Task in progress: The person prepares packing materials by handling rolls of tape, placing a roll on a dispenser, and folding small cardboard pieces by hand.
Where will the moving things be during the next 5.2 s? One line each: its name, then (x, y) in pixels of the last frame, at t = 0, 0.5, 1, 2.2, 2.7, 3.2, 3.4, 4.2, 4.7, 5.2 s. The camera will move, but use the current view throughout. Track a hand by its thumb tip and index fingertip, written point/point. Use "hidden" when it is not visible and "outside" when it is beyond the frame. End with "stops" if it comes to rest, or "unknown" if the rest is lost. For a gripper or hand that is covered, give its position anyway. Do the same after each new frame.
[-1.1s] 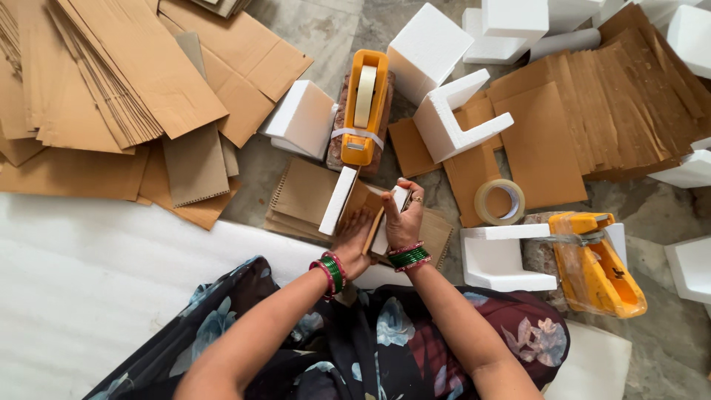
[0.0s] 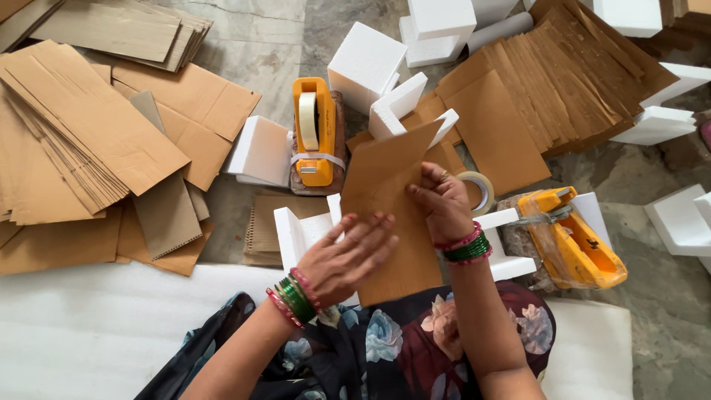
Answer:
small brown cardboard piece: (391, 217) (366, 229) (382, 246) (368, 227) (383, 189) (365, 213) (361, 214) (359, 229) (351, 235) (352, 233)
left hand: (369, 262)/(400, 239) (347, 210)/(344, 197) (339, 235)/(338, 218) (380, 282)/(382, 273) (354, 243)/(350, 213) (343, 226)/(342, 214) (341, 229)/(338, 217) (333, 233)/(331, 213) (324, 237)/(324, 213) (321, 235)/(322, 210)
right hand: (411, 190)/(406, 167) (384, 202)/(376, 188) (396, 204)/(393, 192) (406, 223)/(399, 188) (412, 203)/(426, 170) (392, 213)/(407, 192) (382, 225)/(386, 185) (384, 227)/(389, 175) (379, 228)/(381, 187) (381, 224)/(378, 197)

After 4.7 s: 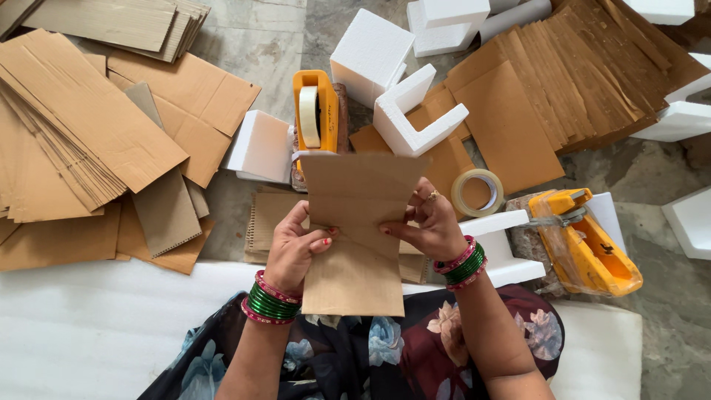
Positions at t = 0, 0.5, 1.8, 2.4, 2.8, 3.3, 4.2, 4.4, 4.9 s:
small brown cardboard piece: (357, 233) (358, 231) (361, 244) (371, 248) (383, 210) (383, 235) (376, 244) (370, 211) (480, 191)
left hand: (329, 235)/(328, 210) (326, 233)/(327, 207) (324, 225)/(335, 214) (317, 255)/(318, 252) (344, 241)/(365, 231) (351, 255)/(367, 246) (347, 243)/(358, 231) (339, 238)/(350, 227) (433, 218)/(450, 204)
right hand: (387, 227)/(389, 184) (388, 221)/(386, 193) (384, 221)/(382, 204) (414, 182)/(401, 170) (419, 188)/(419, 165) (409, 203)/(421, 174) (401, 204)/(414, 194) (409, 189)/(426, 162) (694, 209)/(705, 213)

